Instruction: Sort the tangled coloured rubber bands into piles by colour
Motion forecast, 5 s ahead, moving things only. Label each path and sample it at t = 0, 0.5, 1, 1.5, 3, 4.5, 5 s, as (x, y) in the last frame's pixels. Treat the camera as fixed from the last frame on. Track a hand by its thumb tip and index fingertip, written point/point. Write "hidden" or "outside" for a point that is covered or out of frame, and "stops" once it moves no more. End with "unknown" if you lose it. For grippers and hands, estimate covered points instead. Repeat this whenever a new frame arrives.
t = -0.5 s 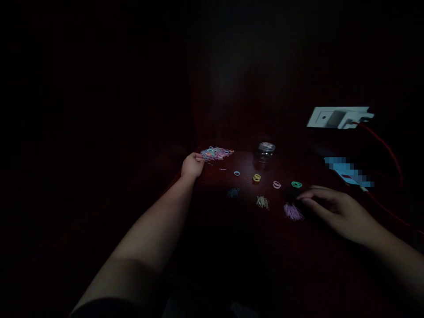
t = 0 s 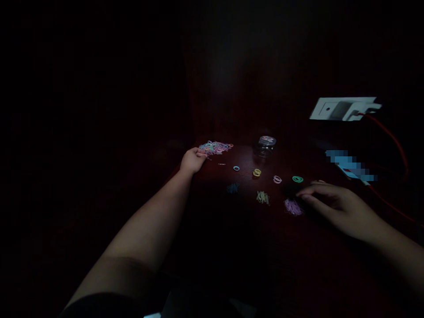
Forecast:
left hand: (206, 156)/(205, 154) (207, 161)/(208, 156) (205, 158)/(206, 157) (207, 155)/(205, 153) (296, 191)/(292, 183) (288, 189)/(289, 188) (289, 192)/(290, 190)
right hand: (301, 197)/(298, 199) (301, 197)/(296, 199) (299, 196)/(294, 200) (298, 195)/(295, 202) (300, 194)/(295, 193) (307, 192)/(304, 193) (303, 196)/(297, 195)

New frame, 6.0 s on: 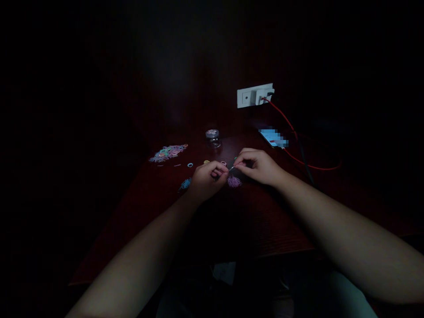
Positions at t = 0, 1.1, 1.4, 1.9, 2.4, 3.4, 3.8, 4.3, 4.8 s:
green rubber band: (231, 169) (231, 171) (231, 171) (231, 174) (237, 159) hidden hidden hidden hidden
right hand: (237, 167)/(235, 168) (235, 171)/(234, 173) (235, 171)/(234, 173) (235, 177)/(235, 179) (243, 158)/(238, 161) (260, 144)/(253, 145) (268, 142)/(263, 142) (257, 154)/(254, 155) (253, 173)/(252, 170)

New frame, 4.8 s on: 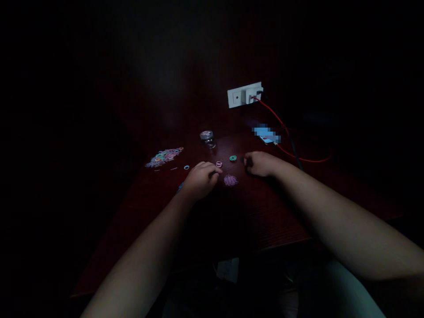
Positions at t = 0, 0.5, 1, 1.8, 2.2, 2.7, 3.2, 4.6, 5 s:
twisted purple rubber band: (174, 169) (174, 169) (174, 169) (184, 162) (224, 158) (227, 169) stops
left hand: (217, 174)/(222, 173) (174, 162)/(179, 161) (170, 170)/(169, 168) (178, 163)/(180, 166) (215, 160)/(216, 164) (224, 167)/(224, 169) stops
right hand: (248, 171)/(247, 168) (251, 151)/(249, 155) (242, 156)/(241, 160) (234, 159)/(233, 163) (231, 164)/(229, 162) (228, 172)/(228, 170) (229, 169)/(230, 169) stops

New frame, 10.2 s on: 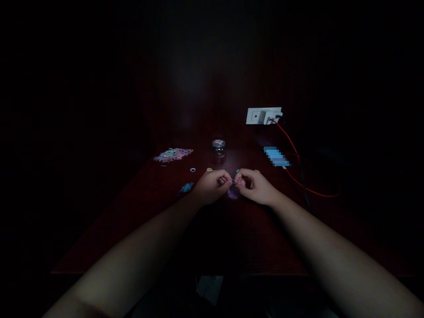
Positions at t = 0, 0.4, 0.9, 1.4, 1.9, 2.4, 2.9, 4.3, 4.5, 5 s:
left hand: (231, 182)/(231, 184) (232, 184)/(232, 184) (232, 183)/(232, 183) (230, 180)/(230, 181) (230, 180)/(231, 181) (231, 181)/(232, 182) (232, 183)/(233, 179) (227, 183)/(230, 179) (226, 187)/(229, 185) (227, 190)/(233, 190)

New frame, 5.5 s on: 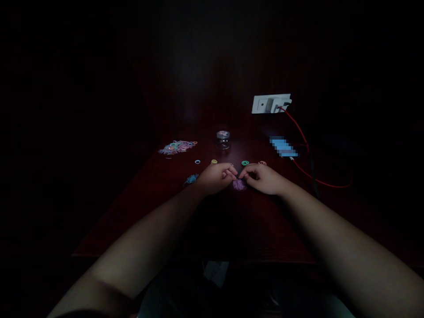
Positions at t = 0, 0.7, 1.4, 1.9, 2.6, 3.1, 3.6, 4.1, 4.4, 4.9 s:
twisted pink rubber band: (168, 158) (170, 158) (172, 157) (229, 156) (244, 167) stops
left hand: (230, 178)/(237, 176) (171, 163)/(170, 157) (173, 158)/(172, 160) (223, 155)/(222, 159) (240, 169)/(238, 170) (241, 172)/(240, 171) stops
right hand: (246, 178)/(239, 180) (247, 176)/(241, 178) (246, 176)/(241, 177) (245, 171)/(241, 171) (241, 169)/(241, 167) (243, 169)/(242, 166) (243, 169)/(243, 169) stops

